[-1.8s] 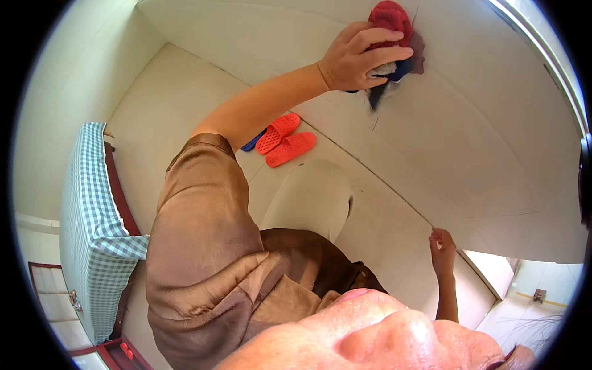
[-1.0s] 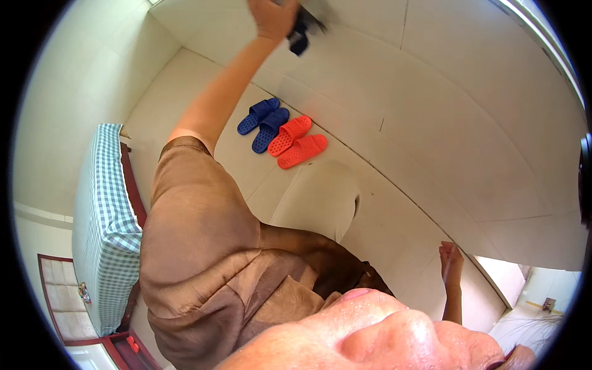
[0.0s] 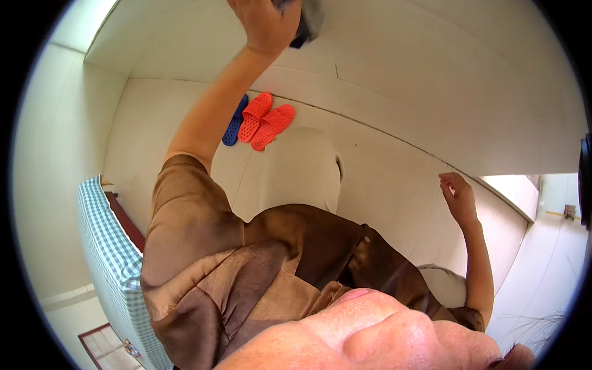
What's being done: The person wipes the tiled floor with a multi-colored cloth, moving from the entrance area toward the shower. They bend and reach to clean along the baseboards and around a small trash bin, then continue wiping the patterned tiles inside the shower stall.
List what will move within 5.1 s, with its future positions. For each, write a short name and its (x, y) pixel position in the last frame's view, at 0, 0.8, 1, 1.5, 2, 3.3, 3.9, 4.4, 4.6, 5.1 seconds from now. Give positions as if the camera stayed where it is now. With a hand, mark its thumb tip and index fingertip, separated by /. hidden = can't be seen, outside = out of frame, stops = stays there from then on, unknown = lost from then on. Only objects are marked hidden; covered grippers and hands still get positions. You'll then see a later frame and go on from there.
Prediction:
red, navy and gray cloth: (298, 20) (423, 79) (408, 109) (440, 121) (334, 93) (477, 149) (426, 149) (441, 161) (412, 142) (535, 95)
left hand: outside (486, 49)/(520, 55) (394, 116)/(408, 121) (431, 129)/(448, 138) (330, 106)/(339, 109) (476, 155)/(486, 162) (420, 156)/(428, 159) (435, 167)/(446, 168) (405, 149)/(416, 149) (537, 81)/(563, 98)
right hand: (445, 184)/(444, 177) (460, 181)/(459, 174) (458, 182)/(457, 174) (438, 231)/(438, 221) (445, 245)/(445, 233) (452, 252)/(452, 245) (446, 253)/(448, 247) (443, 253)/(444, 247) (442, 251)/(444, 242) (443, 239)/(443, 226)

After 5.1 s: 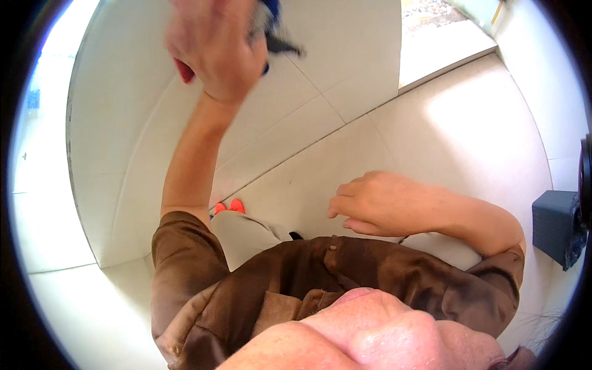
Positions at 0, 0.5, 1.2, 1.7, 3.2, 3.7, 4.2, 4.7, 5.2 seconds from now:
red, navy and gray cloth: (254, 28) (315, 12) outside outside (367, 14) outside outside outside outside
left hand: (247, 12)/outside (314, 5)/outside outside outside (279, 134)/(289, 110) (283, 139)/(296, 131) (282, 138)/(294, 132) (285, 140)/(297, 134) (277, 145)/(288, 139)
right hand: (353, 223)/(343, 212) (353, 227)/(341, 216) (369, 234)/(356, 223) (366, 235)/(355, 223) outside outside outside unknown

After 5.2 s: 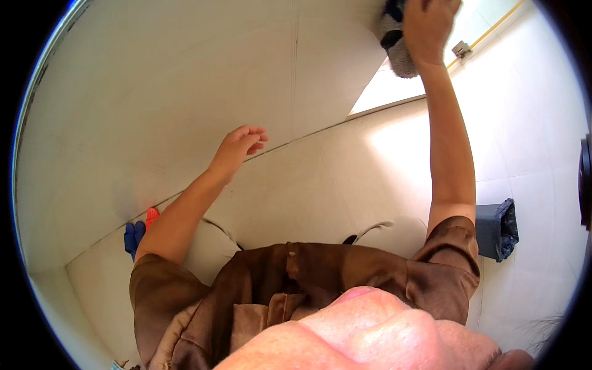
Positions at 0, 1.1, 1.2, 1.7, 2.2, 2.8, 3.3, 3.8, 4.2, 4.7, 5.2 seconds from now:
red, navy and gray cloth: (399, 39) (354, 120) (326, 131) (321, 138) (324, 139) (324, 140) (326, 144) (327, 148) (328, 146) (268, 181) (249, 155)
left hand: (255, 136)/(263, 135) (263, 147)/(268, 137) (245, 140)/(245, 128) (201, 128)/(208, 141) (200, 125)/(209, 139) (201, 125)/(211, 140) (198, 124)/(212, 139) (195, 125)/(211, 140) (194, 127)/(212, 141) (195, 128)/(211, 139) (190, 128)/(208, 135)
right hand: outside (362, 100)/(368, 99) (335, 114)/(341, 113) (334, 123)/(336, 122) (343, 120)/(350, 118) (344, 120)/(349, 120) (344, 125)/(349, 122) (348, 126)/(349, 124) (349, 124)/(353, 122) (274, 152)/(274, 151) (252, 151)/(253, 142)

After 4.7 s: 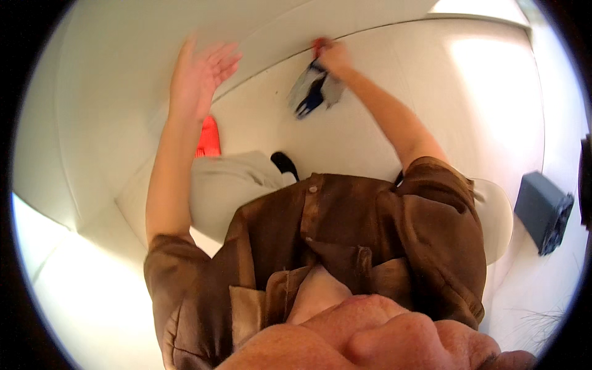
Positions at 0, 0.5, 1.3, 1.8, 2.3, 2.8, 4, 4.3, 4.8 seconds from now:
red, navy and gray cloth: (317, 81) (287, 53) (285, 63) (276, 80) (278, 74) (274, 71) (279, 62) (280, 73) (249, 50)
left hand: (193, 35)/(226, 41) (185, 38)/(219, 38) (180, 47)/(202, 44) (184, 46)/(200, 46) (186, 41)/(198, 42) (183, 44)/(199, 44) (177, 41)/(191, 40) (177, 43)/(192, 41) (166, 50)/(181, 46)
right hand: (324, 47)/(324, 44) (290, 48)/(291, 36) (276, 44)/(281, 39) (268, 26)/(267, 35) (262, 28)/(257, 36) (265, 27)/(265, 31) (267, 26)/(268, 32) (271, 31)/(271, 37) (256, 44)/(248, 40)

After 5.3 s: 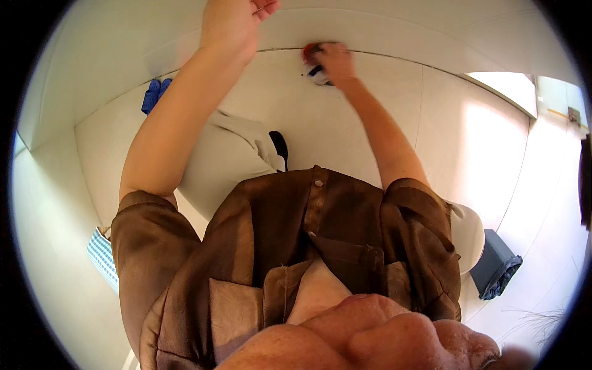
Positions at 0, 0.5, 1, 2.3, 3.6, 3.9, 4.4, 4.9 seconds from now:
red, navy and gray cloth: (317, 63) (365, 69) (413, 77) (379, 77) (326, 326) (337, 340) (503, 296) hidden
left hand: outside outside outside (332, 2)/outside (241, 225)/(255, 188) (350, 298)/(352, 260) (536, 311)/(518, 284) unknown
right hand: (331, 61)/(324, 55) (363, 78)/(379, 65) (420, 77)/(428, 72) (379, 83)/(382, 73) (331, 329)/(338, 320) (345, 341)/(349, 332) (504, 308)/(500, 290) unknown

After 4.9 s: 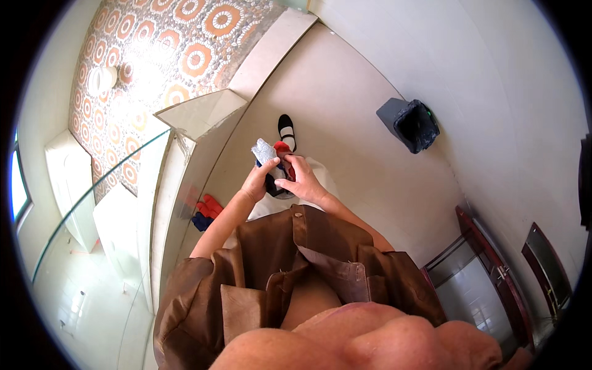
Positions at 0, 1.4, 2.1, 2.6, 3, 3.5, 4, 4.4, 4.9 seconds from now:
red, navy and gray cloth: (275, 166) (432, 3) outside (381, 43) (349, 32) (341, 28) (344, 27) (346, 27) (360, 46)
left hand: (274, 160)/(277, 155) (353, 95)/(358, 93) (324, 100)/(329, 99) (303, 107)/(309, 106) (285, 94)/(289, 94) (297, 69)/(299, 66) (320, 62)/(322, 60) (315, 65)/(317, 63) (312, 63)/(317, 62)
right hand: (278, 181)/(285, 157) outside outside (382, 42)/(377, 36) (350, 29)/(346, 25) (346, 27)/(342, 24) unknown

